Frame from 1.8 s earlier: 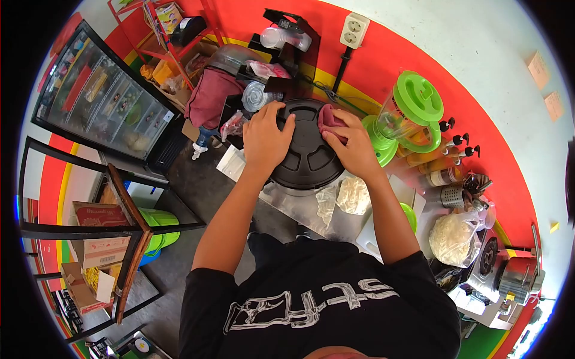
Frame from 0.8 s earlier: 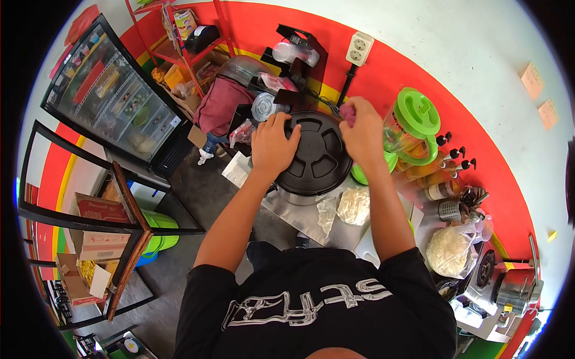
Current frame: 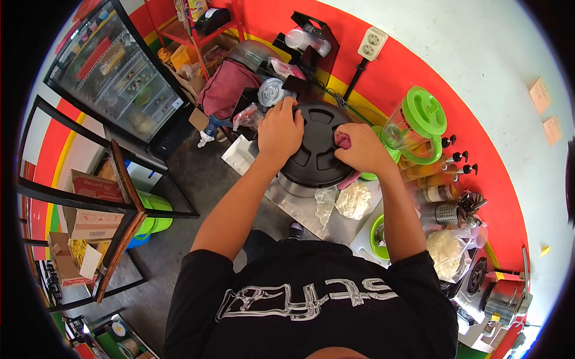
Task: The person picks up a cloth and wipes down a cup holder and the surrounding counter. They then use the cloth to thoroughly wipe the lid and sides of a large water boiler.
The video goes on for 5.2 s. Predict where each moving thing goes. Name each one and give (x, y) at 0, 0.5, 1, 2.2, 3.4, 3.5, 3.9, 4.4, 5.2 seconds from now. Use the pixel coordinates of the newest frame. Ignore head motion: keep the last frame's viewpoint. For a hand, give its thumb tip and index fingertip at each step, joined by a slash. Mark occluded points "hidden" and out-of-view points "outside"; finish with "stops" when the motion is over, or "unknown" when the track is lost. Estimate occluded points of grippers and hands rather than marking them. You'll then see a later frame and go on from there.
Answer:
pink and dark grey cloth: (345, 145) (334, 144) (336, 160) (348, 177) (339, 181) (337, 178) (332, 173) (334, 181) (335, 117)
left hand: (300, 112)/(293, 106) (317, 124)/(311, 104) (322, 129)/(311, 108) (318, 124)/(310, 109) (317, 124)/(308, 110) (317, 125)/(308, 111) (318, 125)/(309, 111) (318, 126)/(309, 114) (307, 131)/(297, 110)
right hand: (339, 151)/(340, 141) (330, 159)/(331, 138) (311, 184)/(323, 156) (345, 164)/(345, 156) (338, 159)/(340, 158) (341, 155)/(346, 148) (318, 171)/(334, 160) (326, 182)/(328, 166) (309, 140)/(323, 113)

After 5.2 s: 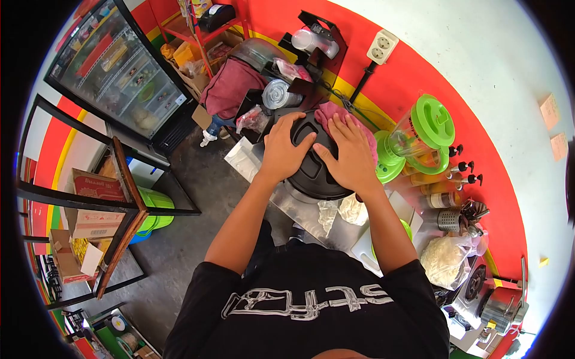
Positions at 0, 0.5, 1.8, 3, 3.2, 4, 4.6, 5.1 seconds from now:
pink and dark grey cloth: (342, 125) (338, 132) (357, 170) (336, 121) (343, 118) (342, 122) (354, 125) (364, 128)
left hand: (312, 137)/(303, 116) (312, 138)/(303, 117) (302, 135)/(302, 117) stops
right hand: (315, 148)/(330, 120) (319, 132)/(332, 124) (335, 130)/(328, 128) (330, 127)/(339, 117) (345, 120)/(349, 113) (325, 143)/(331, 127) (326, 141)/(344, 137) (375, 93)/(367, 94)

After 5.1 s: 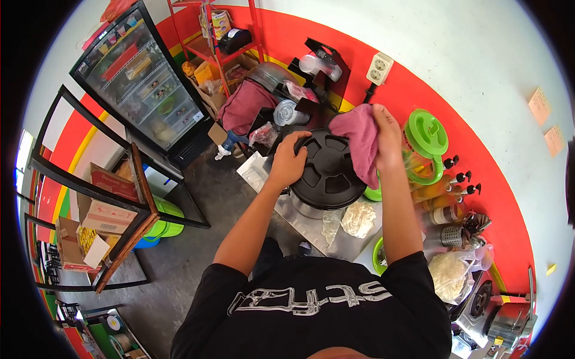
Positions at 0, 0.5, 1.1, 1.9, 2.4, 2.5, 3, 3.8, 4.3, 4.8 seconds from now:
pink and dark grey cloth: (358, 139) (329, 159) (332, 153) (334, 146) (338, 147) (338, 147) (357, 154) (347, 148) stops
left hand: (304, 149)/(307, 134) (304, 149)/(307, 135) (302, 148)/(307, 134) (302, 148)/(306, 135) (305, 147)/(307, 135) (307, 147)/(309, 135) (297, 141)/(302, 134) stops
right hand: (367, 107)/(361, 109) (325, 159)/(336, 145) (325, 155)/(332, 147) (330, 155)/(332, 142) (334, 152)/(344, 142) (334, 150)/(346, 145) (328, 131)/(337, 127) (313, 158)/(312, 145) (310, 152)/(320, 142) (312, 164)/(315, 151)

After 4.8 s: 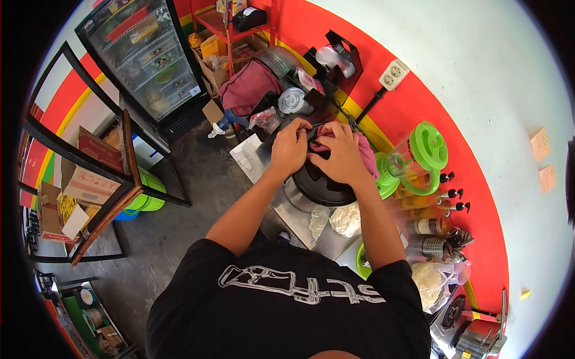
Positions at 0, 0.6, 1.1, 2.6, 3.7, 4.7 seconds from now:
pink and dark grey cloth: (356, 148) (355, 142) (366, 152) (361, 156) (351, 160) (378, 158)
left hand: (303, 130)/(308, 127) (302, 129)/(306, 126) (314, 135)/(304, 127) (314, 160)/(304, 133) (300, 141)/(303, 133) (354, 160)/(358, 141)
right hand: (315, 157)/(319, 144) (319, 134)/(324, 126) (310, 155)/(326, 138) (318, 155)/(322, 149) (305, 192)/(313, 164) (457, 127)/(431, 121)

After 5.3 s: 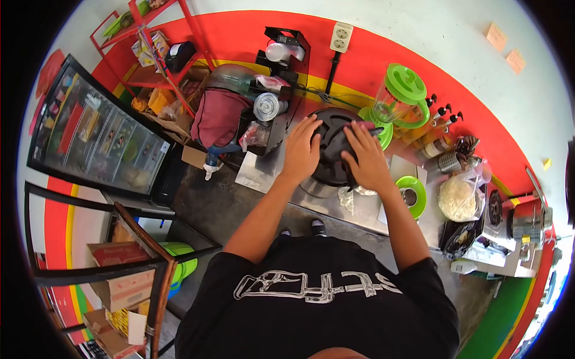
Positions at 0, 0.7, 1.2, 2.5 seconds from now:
pink and dark grey cloth: (364, 135) (353, 136) (356, 143) (354, 143)
left hand: (317, 137)/(320, 121) (308, 134)/(308, 114) (309, 134)/(305, 113) (304, 120)/(305, 111)
right hand: (343, 154)/(347, 129) (324, 174)/(329, 161) (319, 173)/(332, 160) (310, 141)/(315, 131)

